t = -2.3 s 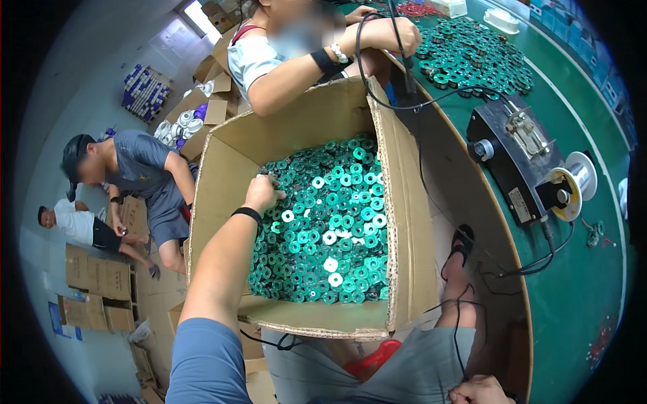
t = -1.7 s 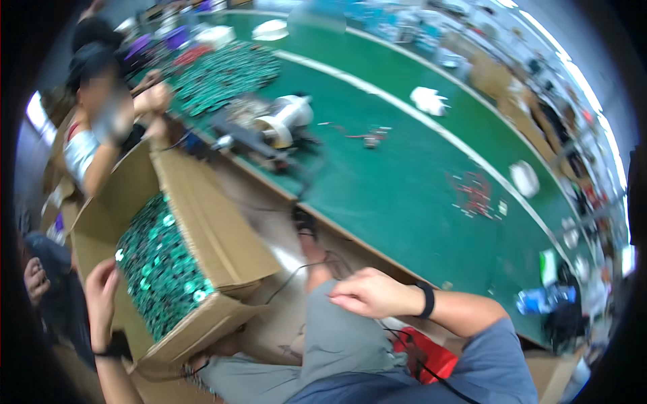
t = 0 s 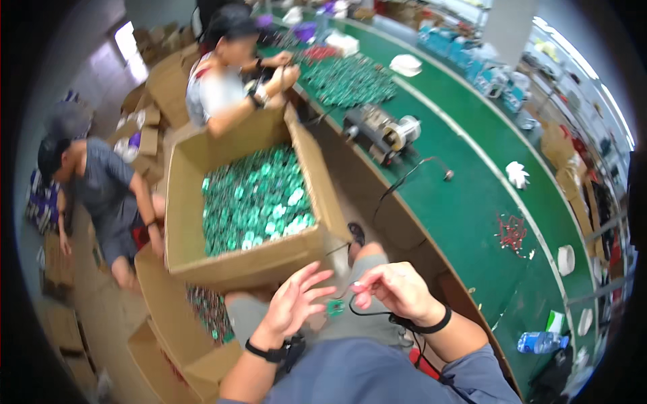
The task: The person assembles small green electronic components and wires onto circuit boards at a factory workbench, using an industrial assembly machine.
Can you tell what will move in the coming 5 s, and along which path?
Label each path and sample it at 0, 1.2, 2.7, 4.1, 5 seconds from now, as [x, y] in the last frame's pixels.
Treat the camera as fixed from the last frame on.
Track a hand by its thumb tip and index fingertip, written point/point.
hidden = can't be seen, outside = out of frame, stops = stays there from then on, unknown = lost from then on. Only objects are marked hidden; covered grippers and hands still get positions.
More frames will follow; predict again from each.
round green circuit board: [335, 307] [300, 313] [283, 310] [272, 315] [261, 314]
short red and black wire: hidden [311, 310] [295, 305] [281, 312] [273, 322]
left hand: [292, 281]/[310, 268] [311, 322]/[304, 303] [291, 318]/[286, 300] [280, 320]/[275, 304] [275, 323]/[265, 305]
right hand: [391, 268]/[365, 280] [318, 311]/[319, 311] [303, 308]/[306, 313] [286, 313]/[287, 313] [282, 314]/[285, 315]

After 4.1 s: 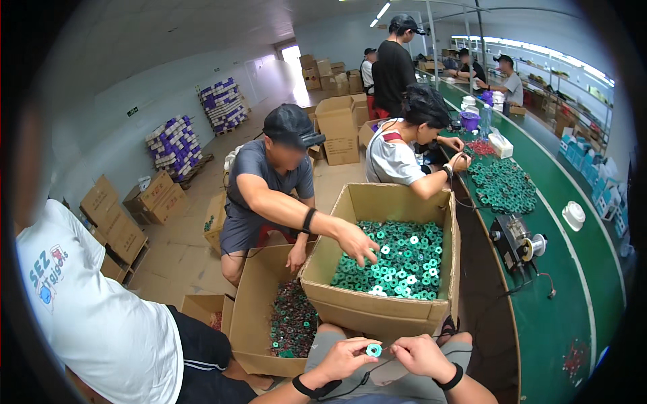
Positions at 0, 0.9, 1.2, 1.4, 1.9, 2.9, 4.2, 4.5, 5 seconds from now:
round green circuit board: [374, 350] [369, 345] [371, 345] [367, 346] [359, 344] [373, 355] [343, 294] [368, 228] [378, 221]
short red and black wire: [387, 349] [378, 354] [384, 344] [383, 345] [370, 351] [397, 344] hidden hidden hidden
left hand: [376, 357]/[380, 343] [374, 357]/[375, 340] [374, 353]/[375, 337] [371, 353]/[372, 337] [365, 354]/[366, 337] [376, 359]/[378, 344] [341, 301]/[347, 286] [369, 233]/[369, 225] [381, 223]/[375, 220]
right hand: [392, 352]/[390, 353] [390, 351]/[390, 353] [389, 348]/[392, 353] [385, 347]/[390, 351] [379, 349]/[378, 354] [403, 350]/[407, 352] [519, 350]/[533, 334] stops

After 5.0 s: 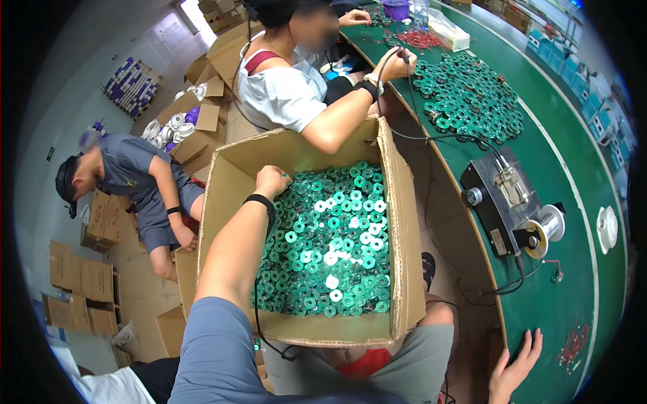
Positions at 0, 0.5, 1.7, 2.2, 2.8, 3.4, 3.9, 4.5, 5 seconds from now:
round green circuit board with wires: [558, 276] [558, 276] [497, 346] outside outside outside outside outside outside
left hand: [291, 181]/[283, 178] [299, 181]/[285, 180] outside/[331, 393] outside/[360, 399] outside/[350, 401] outside/[341, 401] outside/[332, 399] stops
right hand: [511, 352]/[531, 333] [509, 357]/[531, 338] [511, 334]/[514, 323] outside/[379, 401] outside outside outside outside outside

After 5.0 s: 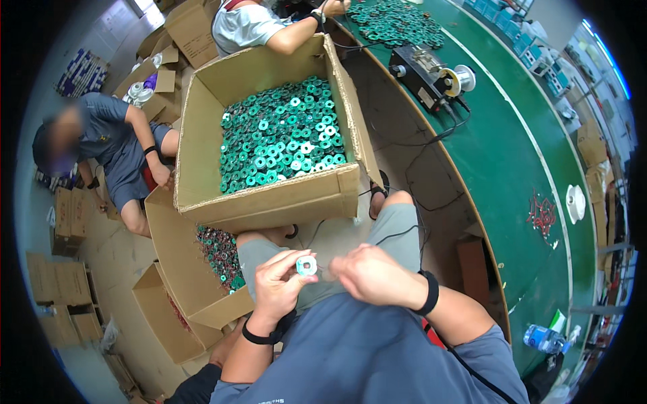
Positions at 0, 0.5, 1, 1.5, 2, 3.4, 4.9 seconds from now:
round green circuit board with wires: [306, 266] [294, 260] [295, 258] [313, 265] [313, 265] [313, 265] [315, 259]
left hand: [317, 274]/[313, 253] [297, 272]/[296, 251] [296, 261]/[294, 247] [321, 275]/[318, 255] stops
right hand: [340, 272]/[344, 270] [324, 274]/[330, 270] [321, 275]/[327, 271] [350, 278]/[355, 275] [350, 272]/[349, 269] [343, 281]/[348, 278] [346, 275]/[350, 273]

